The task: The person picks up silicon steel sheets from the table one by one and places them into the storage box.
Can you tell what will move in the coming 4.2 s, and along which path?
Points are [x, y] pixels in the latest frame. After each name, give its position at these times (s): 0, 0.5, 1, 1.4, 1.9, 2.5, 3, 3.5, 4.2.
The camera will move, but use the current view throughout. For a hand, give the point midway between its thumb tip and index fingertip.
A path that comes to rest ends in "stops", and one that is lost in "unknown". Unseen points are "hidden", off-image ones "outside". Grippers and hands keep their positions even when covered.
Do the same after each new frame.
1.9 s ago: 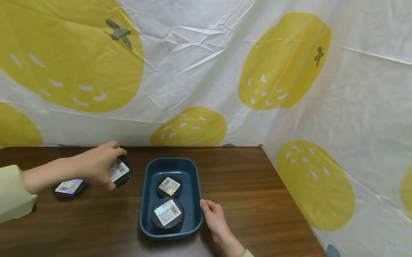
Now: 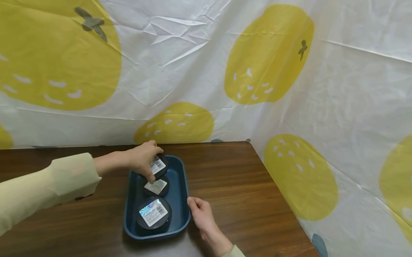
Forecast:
black round disc with white label: [155, 166] [159, 171] [159, 177] [158, 179] stops
left hand: [159, 164] [163, 167] [164, 173] [164, 175] [164, 178] [163, 179] [162, 175] [153, 170] [133, 168]

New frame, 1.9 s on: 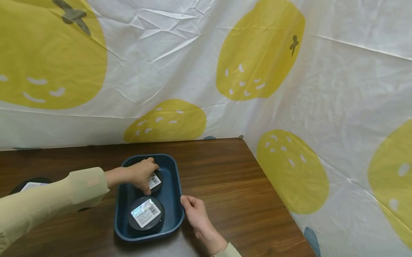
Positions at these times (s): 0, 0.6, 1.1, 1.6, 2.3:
left hand: [156, 177] [156, 178] [154, 174] [145, 169] [124, 168]

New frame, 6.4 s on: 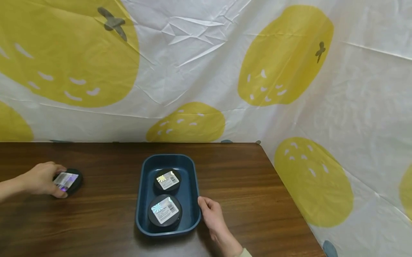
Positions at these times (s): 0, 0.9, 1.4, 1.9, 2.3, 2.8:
black round disc with white label: [66, 181] [67, 181] [67, 181] [70, 174] [80, 167] hidden
left hand: [73, 180] [73, 177] [73, 176] [77, 172] [87, 164] unknown

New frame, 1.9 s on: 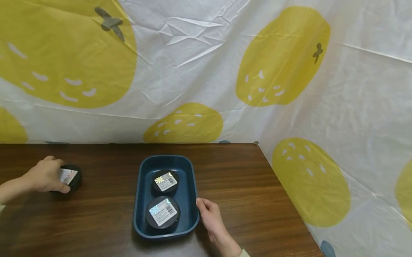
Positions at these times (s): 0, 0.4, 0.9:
black round disc with white label: [66, 176] [77, 169] hidden
left hand: [73, 174] [84, 166] unknown

